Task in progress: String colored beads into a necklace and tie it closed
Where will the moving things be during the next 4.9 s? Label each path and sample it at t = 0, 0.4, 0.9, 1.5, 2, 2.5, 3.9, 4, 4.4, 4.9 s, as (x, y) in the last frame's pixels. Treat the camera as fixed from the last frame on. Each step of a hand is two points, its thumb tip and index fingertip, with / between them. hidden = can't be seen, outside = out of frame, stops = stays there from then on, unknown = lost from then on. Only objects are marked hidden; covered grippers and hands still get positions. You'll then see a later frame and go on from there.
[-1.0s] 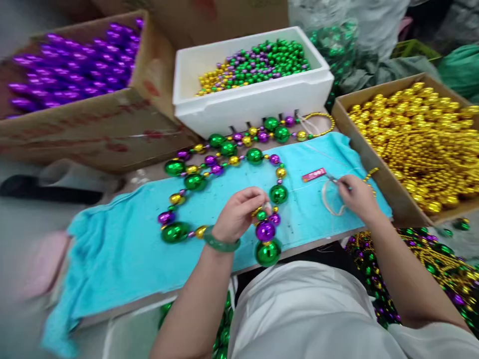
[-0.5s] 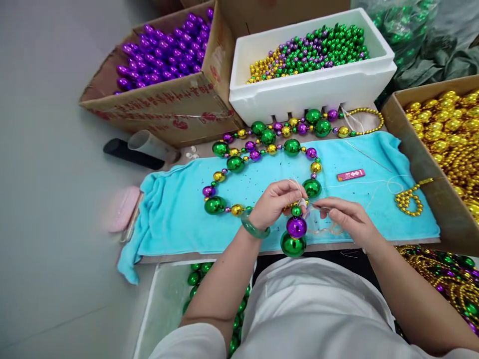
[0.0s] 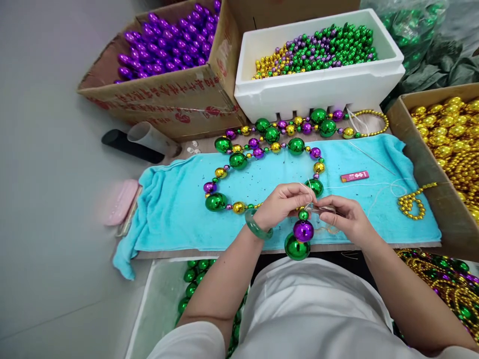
pink thread snips with string loop: (323, 208) (323, 209) (322, 209) (342, 201) (335, 195) (366, 210) stops
red and yellow lighter: hidden hidden hidden hidden hidden hidden (337, 215) (338, 217) (334, 217) (342, 207)
left hand: (315, 198)/(313, 203) (313, 198)/(313, 203) (316, 201)/(313, 205) (315, 200)/(313, 204) (326, 209)/(324, 211) (326, 195)/(330, 199) (318, 212)/(318, 189) (315, 209)/(313, 194) (326, 235)/(311, 193) (317, 227)/(317, 205)
right hand: (319, 216)/(316, 207) (320, 218)/(317, 209) (317, 217)/(314, 212) (336, 207)/(333, 200) (320, 202)/(321, 205) (371, 238)/(368, 230) (319, 226)/(317, 214) (319, 220)/(318, 211) (315, 218)/(315, 210) (327, 205)/(318, 199)

